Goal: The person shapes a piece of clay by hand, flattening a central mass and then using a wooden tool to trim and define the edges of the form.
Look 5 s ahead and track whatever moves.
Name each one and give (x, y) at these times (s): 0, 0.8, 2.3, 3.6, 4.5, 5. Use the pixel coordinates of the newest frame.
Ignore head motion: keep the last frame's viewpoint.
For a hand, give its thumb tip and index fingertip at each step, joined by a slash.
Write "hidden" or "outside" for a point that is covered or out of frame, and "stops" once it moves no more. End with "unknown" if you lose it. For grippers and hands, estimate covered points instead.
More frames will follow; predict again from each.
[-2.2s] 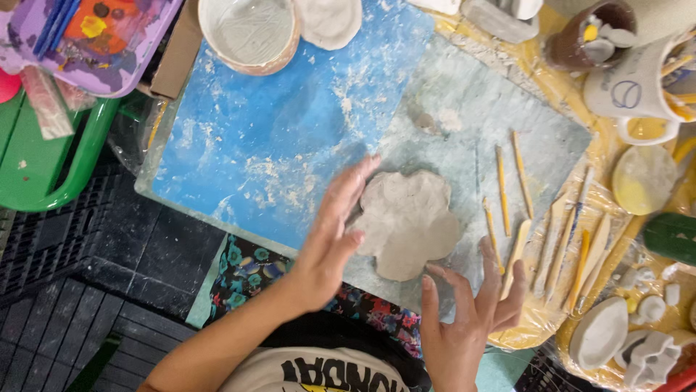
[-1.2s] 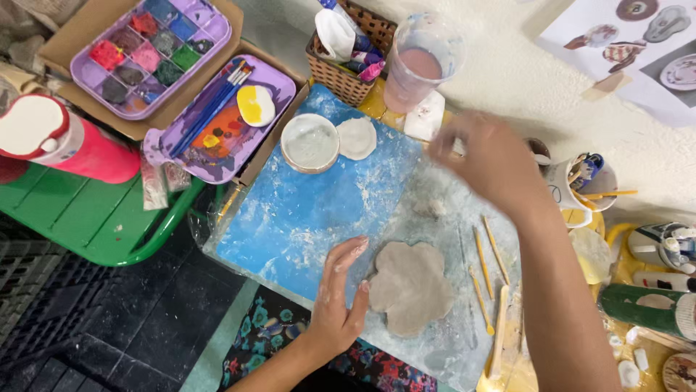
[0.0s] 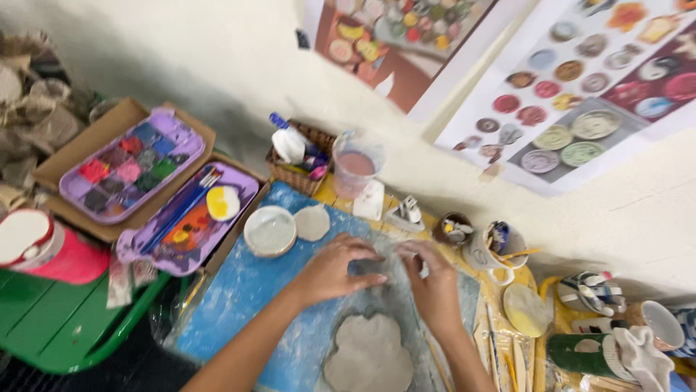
tiny pinch of wet clay: hidden (378, 263) (363, 235) (385, 285) (389, 293) (392, 299)
left hand: (381, 283)/(378, 263) (372, 263)/(376, 265) (357, 234)/(365, 244) (380, 284)/(386, 289) (384, 294)/(390, 294) (382, 297)/(384, 296)
right hand: (403, 255)/(401, 247) (381, 270)/(387, 246) (326, 158)/(362, 167) (388, 297)/(393, 284) (397, 304)/(403, 289) (392, 311)/(400, 294)

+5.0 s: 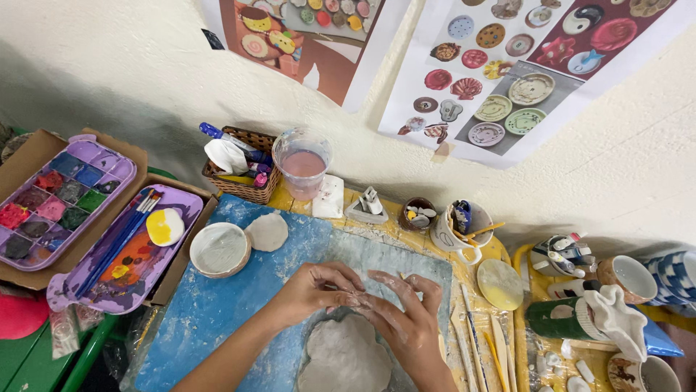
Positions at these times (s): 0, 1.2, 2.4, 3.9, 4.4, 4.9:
tiny pinch of wet clay: (360, 299) (358, 305) (361, 299) (359, 328) (364, 312) (382, 366)
left hand: (352, 298)/(355, 296) (351, 304)/(360, 303) (355, 304)/(362, 297) (350, 339)/(353, 328) (362, 320)/(369, 310) (315, 329)/(319, 305)
right hand: (360, 312)/(363, 295) (363, 316)/(365, 301) (368, 307)/(376, 292) (359, 337)/(364, 309) (372, 315)/(379, 302) (386, 366)/(400, 353)

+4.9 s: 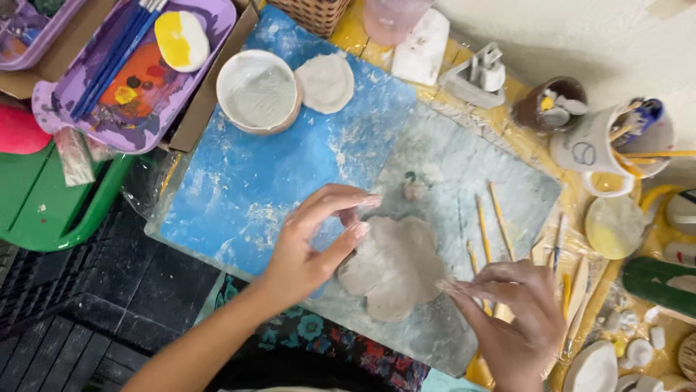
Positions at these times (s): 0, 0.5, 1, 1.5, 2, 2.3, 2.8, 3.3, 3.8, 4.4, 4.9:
tiny pinch of wet clay: (443, 285) (371, 277) hidden hidden hidden hidden hidden hidden hidden hidden hidden
left hand: (367, 228)/(377, 198) (300, 261)/(330, 224) (294, 263)/(335, 233) (300, 262)/(336, 235) (300, 260)/(335, 232) (298, 262)/(334, 233) (299, 261)/(335, 232) (298, 263)/(332, 232) stops
right hand: (448, 284)/(473, 279) (383, 294)/(386, 279) (371, 300)/(365, 282) (367, 296)/(362, 283) (363, 304)/(368, 279) (367, 304)/(377, 289) (358, 319)/(363, 289) (360, 306)/(367, 278) (363, 312)/(368, 284) (364, 322)/(360, 299) (373, 307)/(378, 296)

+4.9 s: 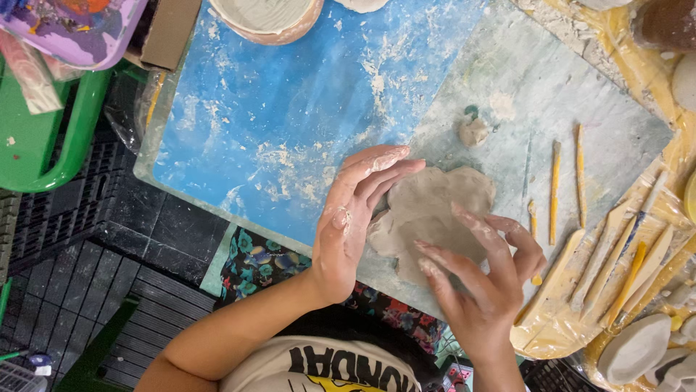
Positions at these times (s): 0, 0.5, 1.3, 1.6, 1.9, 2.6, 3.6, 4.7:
left hand: (342, 207)/(386, 163) (342, 208)/(387, 163) (341, 208)/(387, 161) (342, 208)/(387, 163) (339, 210)/(387, 163) (339, 211)/(389, 164) (342, 213)/(392, 169) (394, 218)/(421, 179)
right hand: (417, 264)/(427, 253) (412, 262)/(419, 239) (411, 263)/(418, 235) (403, 276)/(409, 248) (395, 268)/(403, 235) (406, 271)/(422, 252) (404, 272)/(421, 235) (471, 213)/(489, 197)

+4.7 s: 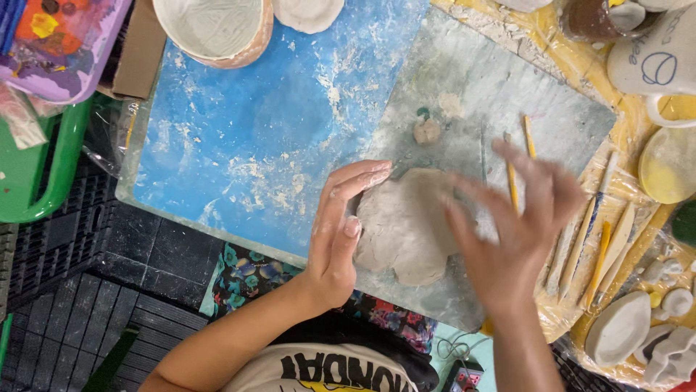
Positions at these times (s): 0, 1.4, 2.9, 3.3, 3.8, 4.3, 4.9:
left hand: (355, 213)/(380, 174) (432, 143)/(462, 111) (460, 158)/(472, 136) (461, 172)/(473, 162) (462, 179)/(468, 172) (462, 187)/(477, 176) (455, 208)/(478, 181)
right hand: (441, 203)/(453, 185) (449, 147)/(457, 138) (479, 159)/(499, 154) (470, 171)/(507, 173) (453, 195)/(486, 193) (471, 190)/(486, 193) (446, 217)/(494, 224)

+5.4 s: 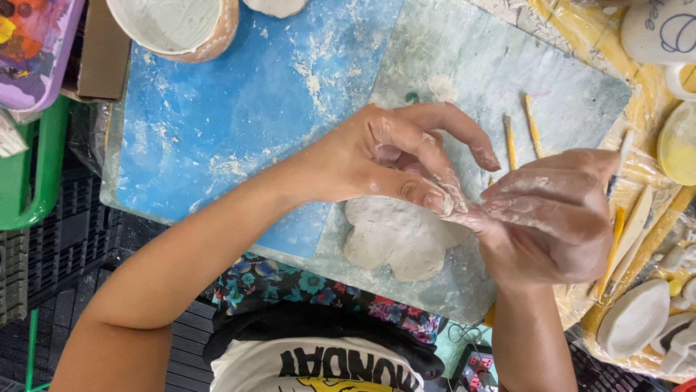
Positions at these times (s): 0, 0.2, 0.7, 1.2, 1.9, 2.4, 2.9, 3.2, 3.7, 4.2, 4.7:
left hand: (439, 207)/(445, 197) (426, 217)/(443, 198) (441, 196)/(438, 188) (414, 149)/(483, 147) (400, 112)/(469, 79) (413, 120)/(467, 81) (398, 110)/(467, 86) (398, 103)/(468, 88) (395, 101)/(464, 87) (387, 89)/(464, 93) (389, 91)/(463, 92)
right hand: (442, 209)/(500, 206) (457, 210)/(509, 204) (484, 197)/(539, 167) (483, 182)/(511, 180) (433, 237)/(453, 229) (423, 246)/(434, 235) (416, 271)/(424, 241) (416, 272)/(428, 243) (417, 266)/(427, 234) (418, 263)/(426, 232) (420, 258)/(431, 228)

